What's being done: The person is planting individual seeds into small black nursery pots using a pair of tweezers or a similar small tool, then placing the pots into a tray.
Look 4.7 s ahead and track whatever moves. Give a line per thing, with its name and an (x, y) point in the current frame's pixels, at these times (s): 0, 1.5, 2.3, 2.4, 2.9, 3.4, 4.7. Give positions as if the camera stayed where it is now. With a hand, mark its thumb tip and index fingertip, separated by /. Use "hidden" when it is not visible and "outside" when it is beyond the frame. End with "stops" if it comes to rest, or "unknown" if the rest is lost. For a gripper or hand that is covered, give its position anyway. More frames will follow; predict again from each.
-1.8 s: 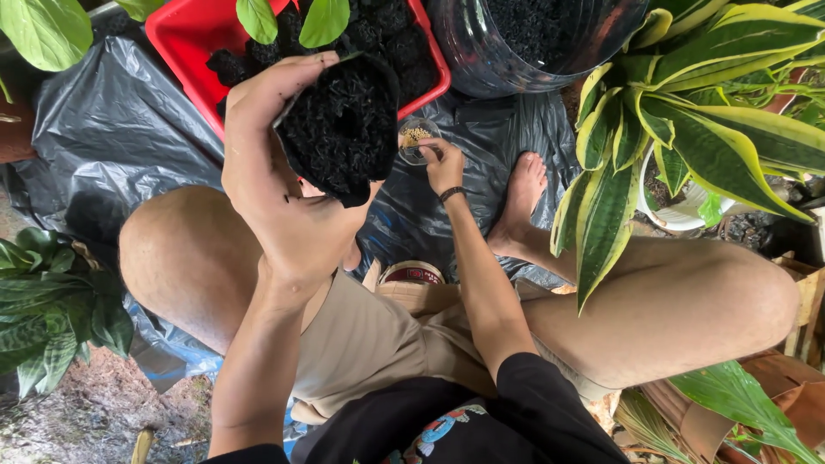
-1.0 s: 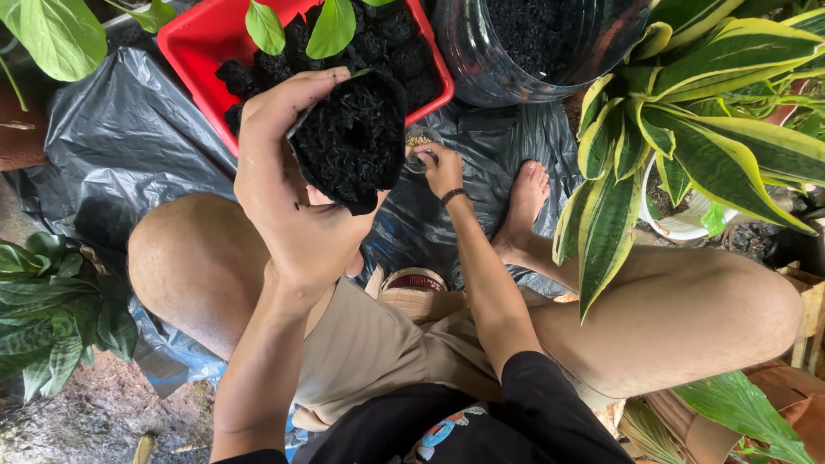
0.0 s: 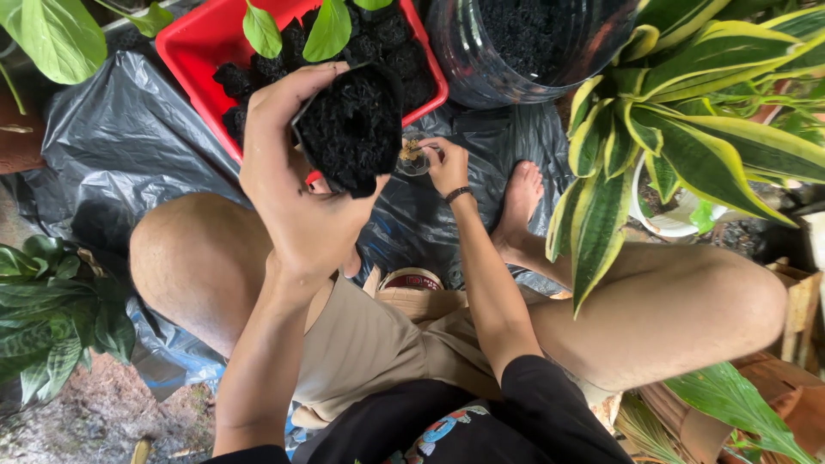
small black nursery pot with soil: (349, 129) (495, 208) (502, 222) (504, 221) (505, 222) (509, 221) (518, 236)
thin metal tweezers-like tool: hidden hidden (722, 265) (691, 261) (575, 245) (561, 234) (532, 253)
left hand: (393, 154)/(326, 76) (476, 215)/(505, 153) (480, 215)/(510, 167) (467, 251)/(507, 174) (470, 255)/(506, 175) (482, 257)/(508, 160) (485, 257)/(522, 174)
right hand: (427, 150)/(420, 144) (573, 216)/(526, 246) (708, 256)/(705, 198) (667, 235)/(659, 203) (603, 266)/(611, 249) (604, 252)/(606, 249) (570, 268)/(570, 261)

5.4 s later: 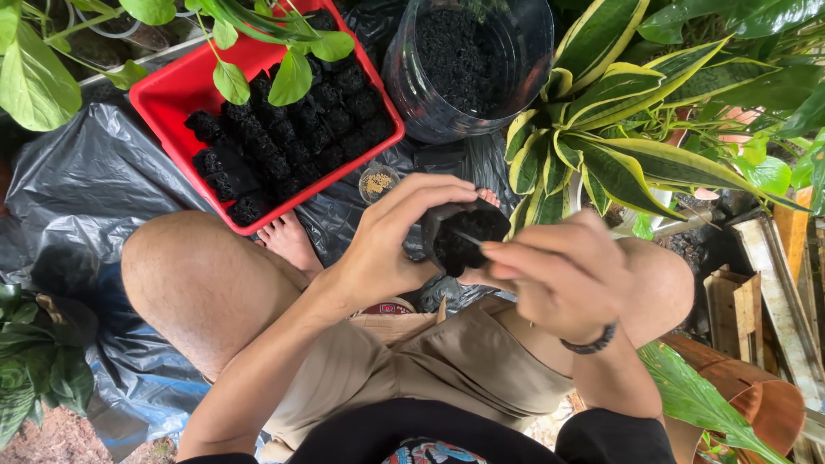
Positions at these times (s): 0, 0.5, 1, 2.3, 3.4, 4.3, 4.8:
small black nursery pot with soil: (464, 236) (446, 229) (451, 228) (447, 233) (442, 212) (454, 218) (453, 219)
left hand: (444, 264)/(470, 193) (445, 257)/(453, 172) (437, 250)/(456, 174) (443, 265)/(456, 195) (433, 217)/(443, 167) (443, 237)/(451, 181) (446, 235)/(453, 179)
right hand: (483, 260)/(492, 252) (507, 242)/(506, 237) (504, 245)/(504, 243) (491, 244)/(488, 241) (513, 242)/(492, 233) (514, 241)/(497, 236) (493, 237)/(480, 236)

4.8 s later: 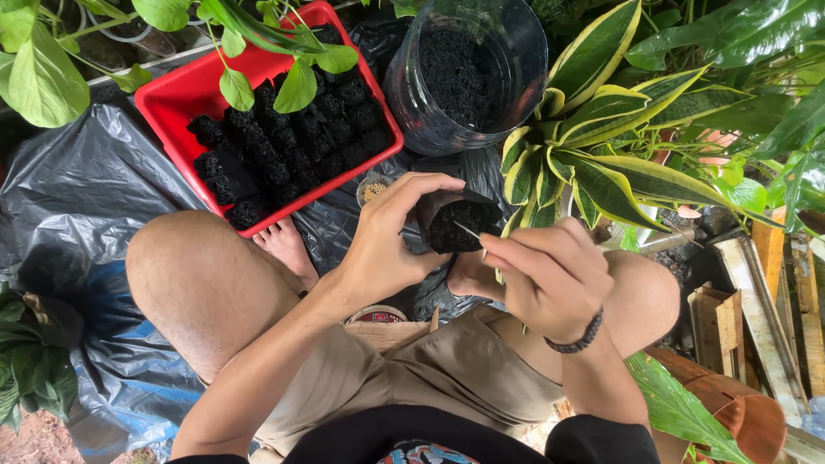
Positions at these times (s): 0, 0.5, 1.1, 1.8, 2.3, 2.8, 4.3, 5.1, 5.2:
small black nursery pot with soil: (459, 223) (460, 222) (459, 224) (454, 227) (435, 216) (422, 215) (169, 106) (202, 141) (203, 141)
thin metal tweezers-like tool: (469, 232) (483, 227) (464, 231) (472, 246) (485, 230) (519, 212) (490, 205) hidden hidden
left hand: (451, 239)/(460, 185) (453, 240)/(463, 183) (448, 241)/(464, 186) (450, 241)/(462, 182) (449, 235)/(452, 179) (441, 236)/(437, 185) (188, 122)/(151, 71) (201, 154)/(202, 122) (200, 153)/(202, 122)
right hand: (499, 239)/(486, 238) (515, 240)/(499, 235) (486, 238)/(476, 237) (502, 251)/(488, 252) (513, 233)/(503, 230) (549, 218)/(547, 212) (508, 219)/(504, 214) (516, 214)/(508, 209) (516, 214)/(507, 209)

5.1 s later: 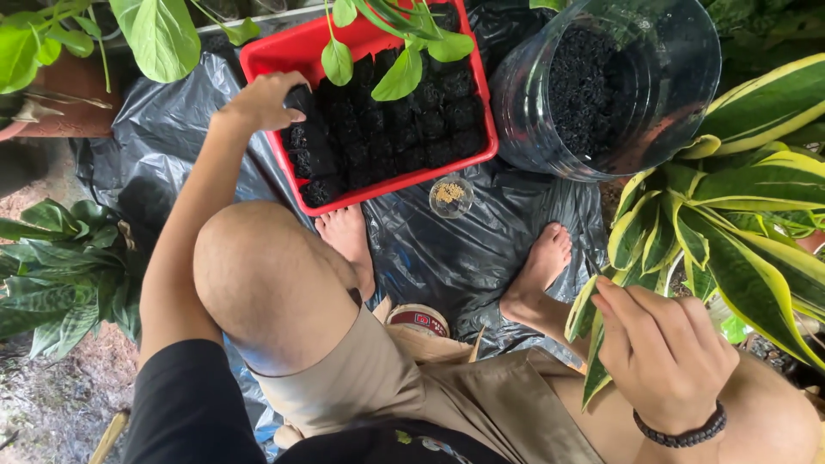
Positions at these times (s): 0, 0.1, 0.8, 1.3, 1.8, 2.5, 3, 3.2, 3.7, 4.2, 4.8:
small black nursery pot with soil: hidden hidden hidden hidden hidden hidden hidden hidden (405, 104) (408, 102) (454, 169)
left hand: (295, 118)/(305, 86) (295, 116)/(304, 86) (297, 117)/(298, 104) (309, 109)/(303, 98) (313, 112)/(304, 91) (373, 116)/(371, 115) (403, 110)/(407, 77) (411, 127)/(423, 84) (418, 118)/(422, 78) (424, 109)/(410, 72) (452, 196)/(452, 162)
right hand: (614, 286)/(606, 280) (613, 285)/(606, 279) (614, 288)/(606, 282) (613, 289)/(607, 284) (616, 294)/(615, 284) (606, 294)/(616, 293) (589, 302)/(599, 287) (594, 292)/(601, 282) (600, 299)/(599, 284) (603, 289)/(608, 289) (627, 293)/(629, 289)

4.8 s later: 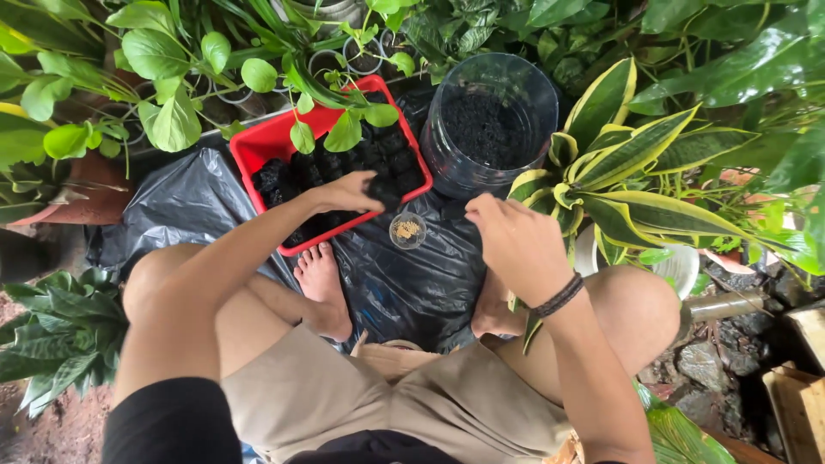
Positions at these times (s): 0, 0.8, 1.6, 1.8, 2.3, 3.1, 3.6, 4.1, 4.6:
small black nursery pot with soil: (382, 192) (442, 178) (442, 198) (441, 200) (442, 207) (443, 208) (443, 209) (444, 211) (443, 205)
thin metal tweezers-like tool: hidden (496, 175) (451, 210) (445, 206) (445, 216) (452, 220) (449, 219) (449, 215) (443, 204)
left hand: (382, 210)/(381, 189) (448, 216)/(460, 164) (447, 196)/(457, 168) (444, 199)/(454, 171) (414, 227)/(449, 175) (418, 228)/(450, 172) (417, 227)/(452, 172) (416, 229)/(453, 175) (444, 206)/(454, 174)
right hand: (470, 210)/(475, 212) (524, 182)/(518, 178) (473, 212)/(471, 217) (470, 208)/(465, 210) (468, 229)/(457, 218) (485, 241)/(466, 233) (469, 237)/(463, 227) (455, 229)/(450, 218) (454, 216)/(442, 210)

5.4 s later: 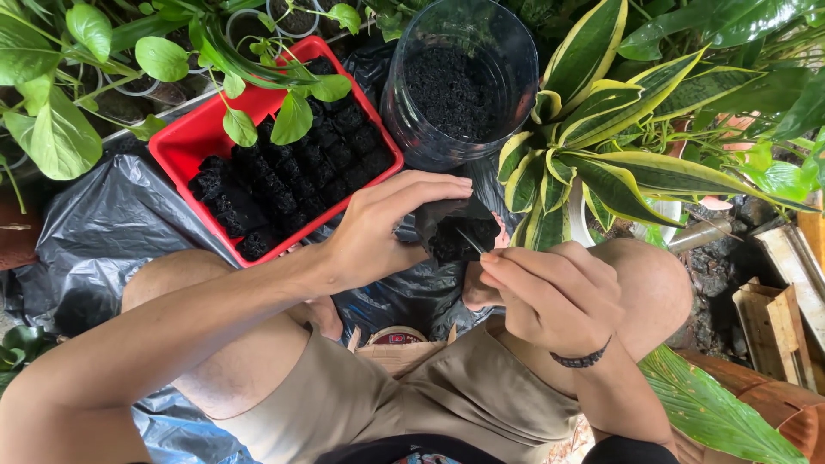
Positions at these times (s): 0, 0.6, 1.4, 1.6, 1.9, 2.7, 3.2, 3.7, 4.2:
small black nursery pot with soil: (456, 231) (458, 234) (462, 242) (461, 243) (459, 236) (456, 244) (452, 249) (452, 251) (445, 245)
thin metal tweezers-like tool: (472, 242) (465, 245) (478, 241) (477, 248) (477, 244) (481, 240) (464, 257) stops
left hand: (449, 227)/(468, 191) (438, 230)/(472, 199) (454, 250)/(481, 212) (449, 249)/(479, 209) (447, 241)/(473, 202) (444, 273)/(472, 209) (436, 254)/(479, 206) (441, 267)/(480, 216) (442, 268)/(479, 210)
right hand: (493, 254)/(490, 256) (487, 251)/(480, 258) (506, 247)/(494, 250) (501, 249)/(490, 254) (505, 247)/(494, 253) (501, 245)/(494, 246) (482, 258)/(475, 267) (476, 262)/(473, 267) (486, 254)/(481, 258)

